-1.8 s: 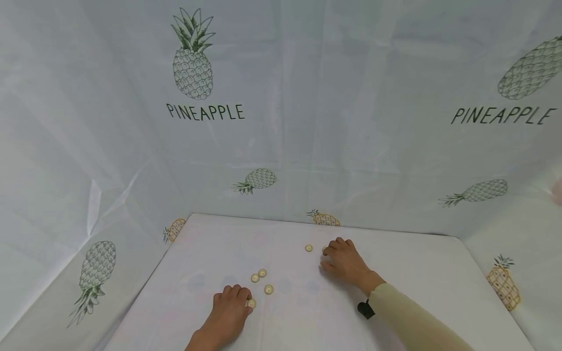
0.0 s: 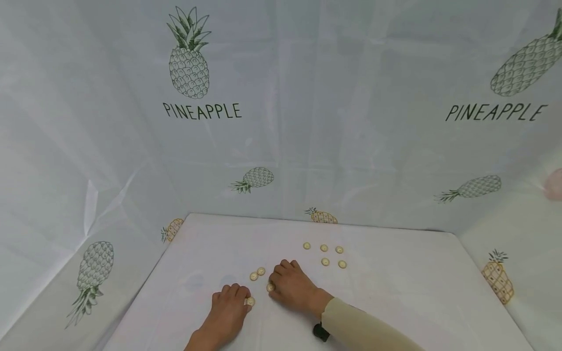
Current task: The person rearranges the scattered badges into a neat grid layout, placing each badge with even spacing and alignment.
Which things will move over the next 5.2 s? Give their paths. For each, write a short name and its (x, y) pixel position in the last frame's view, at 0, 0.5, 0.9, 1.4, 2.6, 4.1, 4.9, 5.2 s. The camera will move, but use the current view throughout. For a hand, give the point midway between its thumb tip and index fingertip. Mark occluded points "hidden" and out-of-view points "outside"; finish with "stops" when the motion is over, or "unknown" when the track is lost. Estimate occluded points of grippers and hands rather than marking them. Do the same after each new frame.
round gold badge: (270, 288) (270, 288) (273, 284) (290, 271) (308, 258) hidden (308, 259) (308, 259)
right hand: (271, 292) (272, 292) (280, 287) (295, 276) (314, 262) (280, 265) (264, 277) (269, 278)

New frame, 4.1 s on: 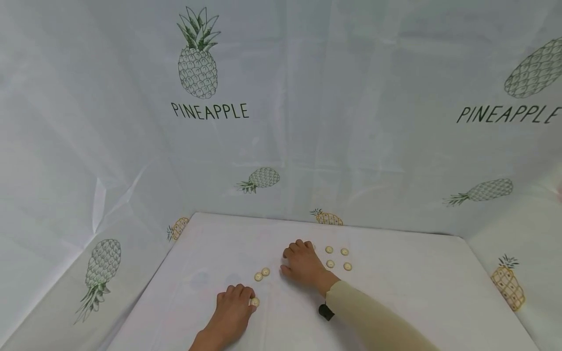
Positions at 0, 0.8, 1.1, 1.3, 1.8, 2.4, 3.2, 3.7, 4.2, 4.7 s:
round gold badge: (265, 271) (267, 273) (271, 275) (270, 274) (271, 273) (292, 272) (347, 277) (353, 283) stops
right hand: (285, 266) (269, 277) (274, 278) (273, 280) (279, 276) (297, 275) (355, 283) (360, 287) stops

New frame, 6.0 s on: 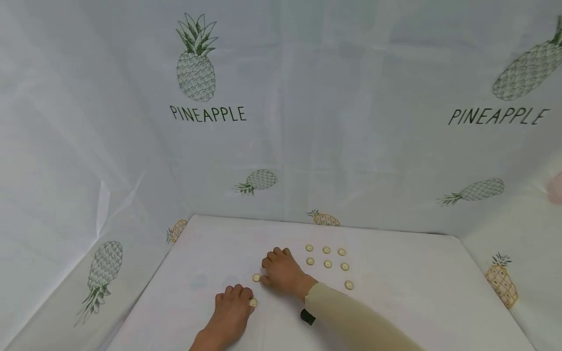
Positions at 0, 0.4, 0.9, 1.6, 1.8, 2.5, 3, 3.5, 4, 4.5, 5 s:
round gold badge: (256, 278) (256, 278) (258, 278) (255, 277) (257, 274) (292, 268) (325, 274) (334, 282) stops
right hand: (264, 277) (258, 281) (259, 283) (259, 280) (262, 277) (297, 273) (329, 279) (339, 287) stops

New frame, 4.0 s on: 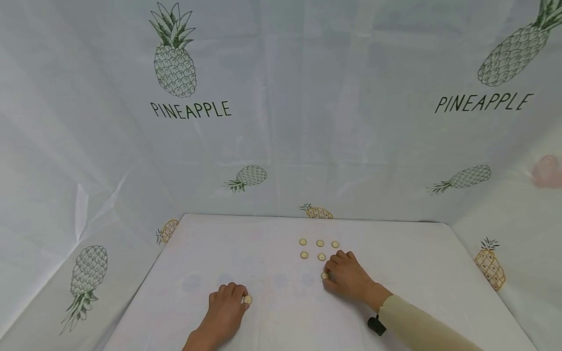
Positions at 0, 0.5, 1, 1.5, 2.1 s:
round gold badge: (248, 299) (248, 299) (248, 299) (250, 293) (300, 273)
left hand: (247, 308) (247, 308) (247, 309) (251, 301) (299, 279)

